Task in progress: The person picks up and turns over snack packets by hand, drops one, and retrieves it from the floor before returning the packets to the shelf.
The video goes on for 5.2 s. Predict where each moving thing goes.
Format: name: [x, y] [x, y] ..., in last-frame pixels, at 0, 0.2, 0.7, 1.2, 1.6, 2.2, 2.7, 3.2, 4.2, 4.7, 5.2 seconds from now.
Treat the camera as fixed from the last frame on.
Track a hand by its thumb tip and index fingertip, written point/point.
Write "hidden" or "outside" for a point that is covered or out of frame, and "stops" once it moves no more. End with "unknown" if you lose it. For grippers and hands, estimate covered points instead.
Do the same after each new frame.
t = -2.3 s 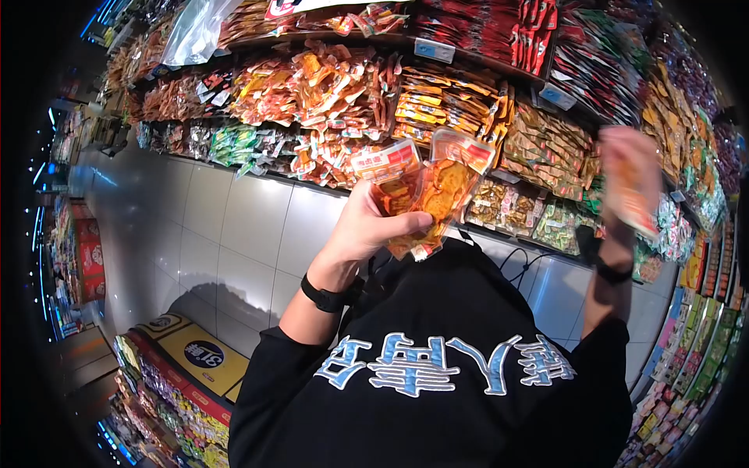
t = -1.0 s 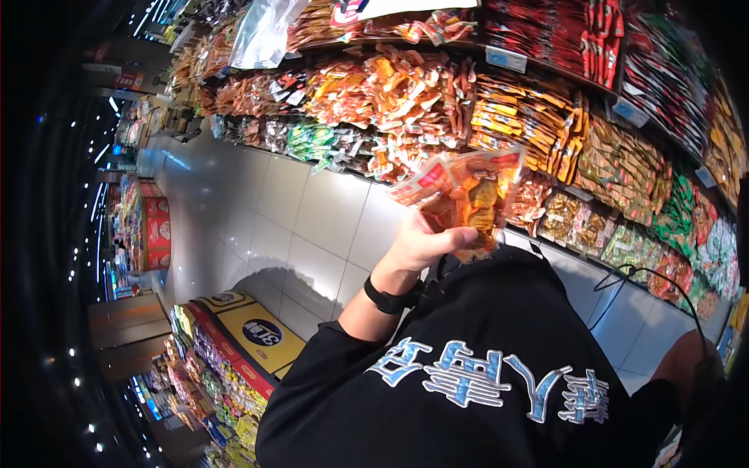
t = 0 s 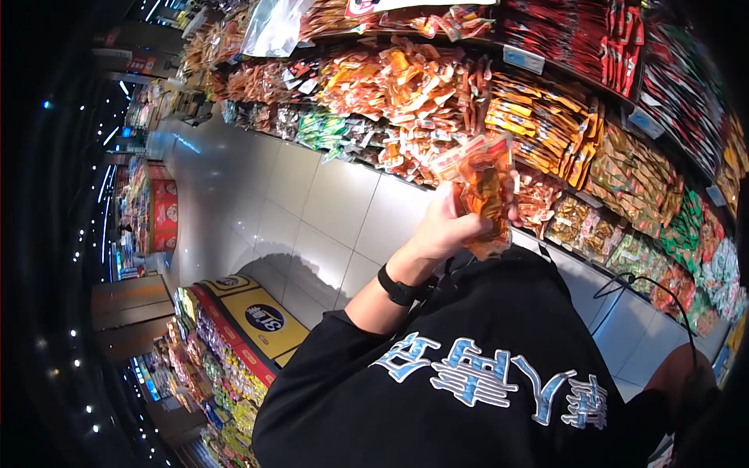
bunch of orange snack packets: [482, 193] [482, 194] [508, 184] [503, 188] [496, 185] [389, 127] [335, 71] [333, 81] hidden hidden hidden
orange snack packet with red-white label: hidden hidden [556, 223] [543, 235] [534, 198] [404, 138] hidden hidden hidden hidden hidden
left hand: [491, 227]/[507, 164] [506, 210]/[508, 171] [529, 191]/[529, 170] [529, 209]/[527, 177] [522, 193]/[515, 159] [390, 123]/[401, 119] [357, 54]/[364, 56] [352, 75]/[357, 75] [380, 110]/[386, 114] [384, 121]/[392, 127] [384, 131]/[390, 136]
right hand: [649, 385]/[665, 354] [717, 351]/[725, 314] [563, 246]/[547, 215] [547, 258]/[540, 238] [536, 215]/[534, 186] [475, 162]/[477, 139] [463, 150]/[470, 135] [464, 153]/[475, 145] [505, 202]/[501, 216] [499, 178]/[495, 193] [501, 173]/[506, 200]

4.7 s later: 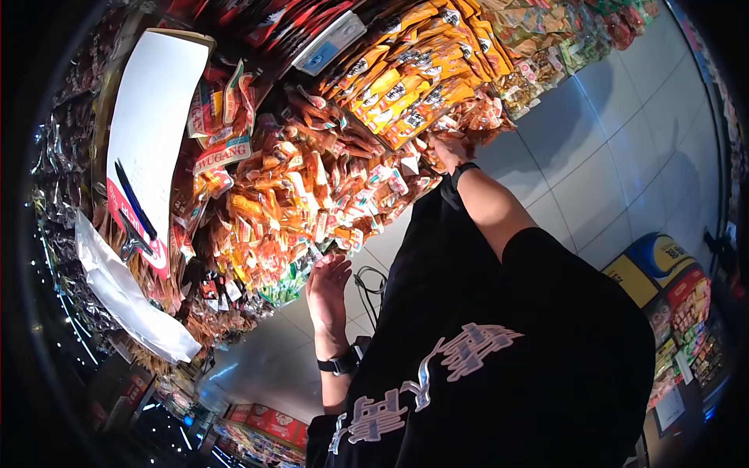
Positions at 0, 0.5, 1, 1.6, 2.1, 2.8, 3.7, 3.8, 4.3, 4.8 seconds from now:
bunch of orange snack packets: hidden hidden [450, 133] [453, 131] [463, 130] [520, 168] [692, 221] [691, 225] [647, 209] [667, 198]
left hand: [319, 267]/[330, 259] [330, 270]/[338, 262] [325, 273]/[332, 265] [325, 271]/[332, 263] [323, 268]/[333, 259] [423, 224]/[435, 198] [648, 302]/[641, 285] [646, 308]/[630, 308] [656, 260]/[634, 187] [605, 234]/[604, 223]
right hand: [429, 136]/[441, 146] [423, 128]/[451, 137] [431, 137]/[455, 150] [440, 136]/[454, 130] [461, 121]/[464, 114] [556, 159]/[531, 124] [684, 187]/[667, 147] [679, 182]/[667, 139] [641, 180]/[620, 128] [653, 228]/[670, 171]

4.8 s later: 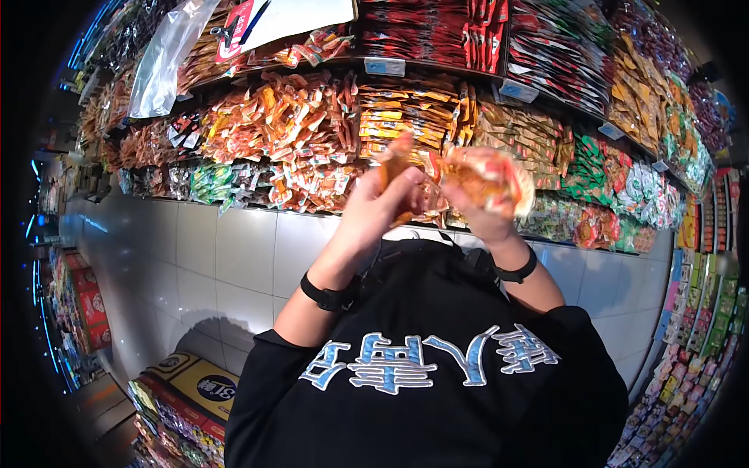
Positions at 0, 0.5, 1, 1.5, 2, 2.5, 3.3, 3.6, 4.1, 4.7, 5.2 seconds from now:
bunch of orange snack packets: [466, 183] [426, 188] [416, 168] [412, 171] [411, 182] [423, 202] [431, 215] [424, 199] [398, 216] [395, 219] [388, 213]
left hand: [411, 169]/[418, 179] [414, 181]/[418, 181] [439, 194]/[424, 167] [405, 165]/[405, 155] [419, 205]/[401, 158] [382, 214]/[382, 172] [390, 173]/[389, 167] [386, 172]/[391, 177] [398, 197]/[403, 181] [395, 208]/[397, 185] [376, 215]/[378, 190]
right hand: [443, 183]/[463, 152] [426, 212]/[438, 160] [425, 184]/[425, 152] [413, 194]/[428, 156] [421, 206]/[435, 164] [435, 206]/[433, 175] [436, 218]/[420, 193] [447, 200]/[443, 176] [430, 218]/[423, 198] [421, 228]/[419, 206] [480, 211]/[468, 197]

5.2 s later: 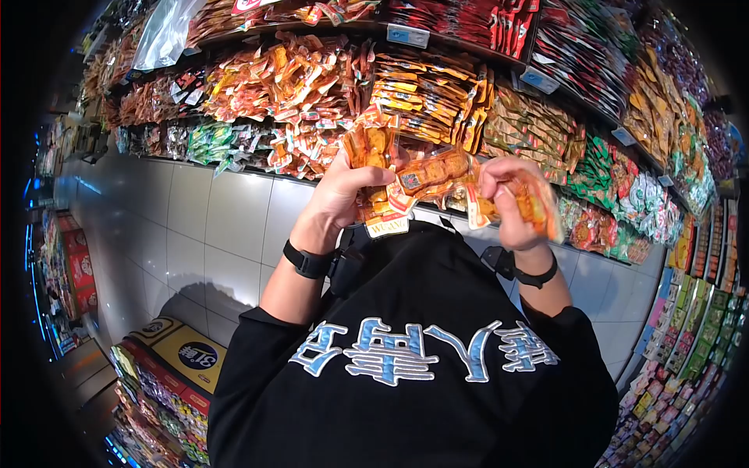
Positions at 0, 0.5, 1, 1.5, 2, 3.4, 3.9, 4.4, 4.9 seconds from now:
bunch of orange snack packets: [404, 175] [408, 181] [401, 170] [418, 180] [429, 184] [293, 202] [177, 241] [154, 252] [192, 222]
orange snack packet with red-white label: hidden hidden hidden hidden hidden [369, 180] [246, 224] [237, 247] [235, 241]
left hand: [390, 177]/[394, 152] [417, 206]/[428, 146] [408, 162]/[405, 129] [415, 164]/[419, 148] [416, 157]/[433, 146] [302, 207]/[311, 174] [176, 251]/[183, 214] [154, 267]/[156, 225] [189, 222]/[193, 200]
right hand: [501, 186]/[491, 169] [445, 209]/[448, 190] [451, 197]/[452, 192] [462, 200]/[462, 193] [445, 159]/[441, 155] [384, 160]/[364, 160] [248, 230]/[248, 218] [238, 261]/[240, 246] [226, 239]/[226, 225]

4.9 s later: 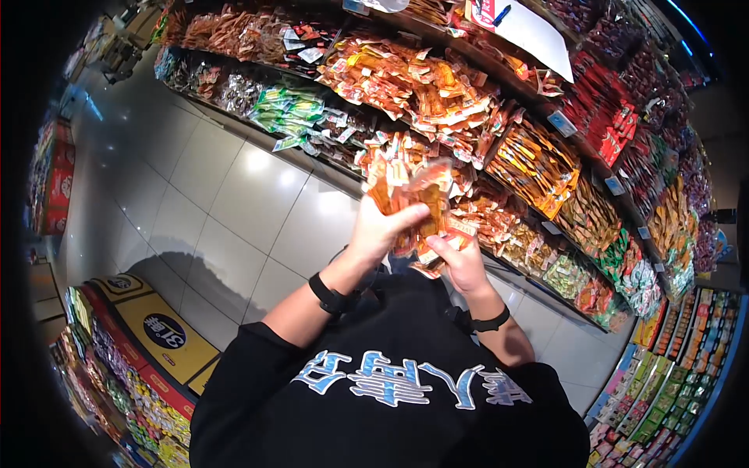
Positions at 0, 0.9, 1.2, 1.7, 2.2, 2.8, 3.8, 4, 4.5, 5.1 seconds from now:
bunch of orange snack packets: [412, 205] [416, 120] [380, 72] [372, 56] [391, 51] hidden hidden hidden hidden hidden
orange snack packet with red-white label: [445, 243] [507, 187] [499, 178] [477, 151] [497, 133] [536, 163] [583, 219] [581, 213] [523, 150] [395, 43]
left hand: [425, 205]/[418, 180] [427, 113]/[423, 110] [393, 69]/[400, 74] [380, 32]/[388, 40] [387, 45]/[391, 55] [519, 126]/[523, 146] [599, 185]/[592, 205] [595, 183]/[587, 202] [528, 134]/[526, 132] [397, 26]/[397, 33]
right hand: [432, 237]/[430, 223] [508, 179]/[503, 173] [500, 173]/[497, 171] [489, 151]/[488, 150] [518, 144]/[519, 140] [546, 188]/[552, 182] [566, 237]/[573, 230] [564, 228]/[571, 223] [528, 183]/[527, 168] [500, 157]/[503, 143]

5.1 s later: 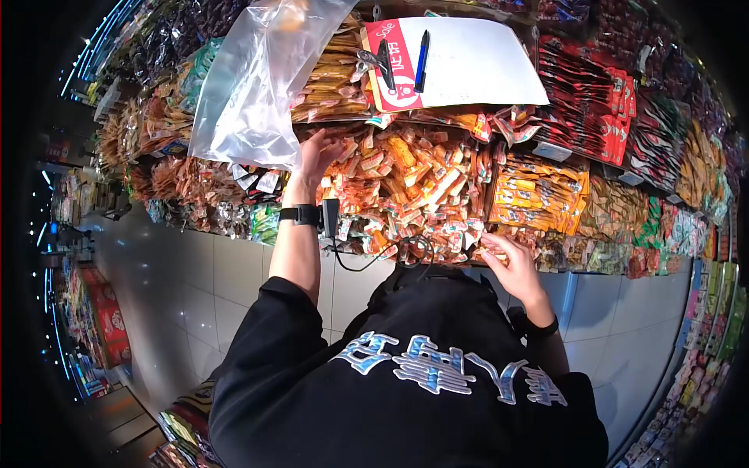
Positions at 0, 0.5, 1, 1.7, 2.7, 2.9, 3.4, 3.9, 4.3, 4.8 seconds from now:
bunch of orange snack packets: hidden hidden hidden [525, 251] [538, 266] [541, 270] [563, 287] [579, 324] [546, 357] [423, 429]
left hand: [321, 131]/[328, 133] [349, 156]/[356, 154] [404, 206]/[410, 203] [444, 222]/[447, 220] [445, 222]/[450, 220] [445, 223]/[451, 221] [503, 249]/[505, 254] [573, 304]/[575, 307] [552, 361]/[553, 339] [429, 431]/[430, 414]
right hand: [487, 256]/[487, 235] [538, 264]/[535, 264] [525, 256]/[532, 261] [517, 253]/[530, 258] [542, 267]/[550, 269] [547, 273]/[556, 272] [580, 296]/[590, 278] [598, 324]/[601, 287] [555, 348]/[561, 324] [443, 425]/[434, 408]

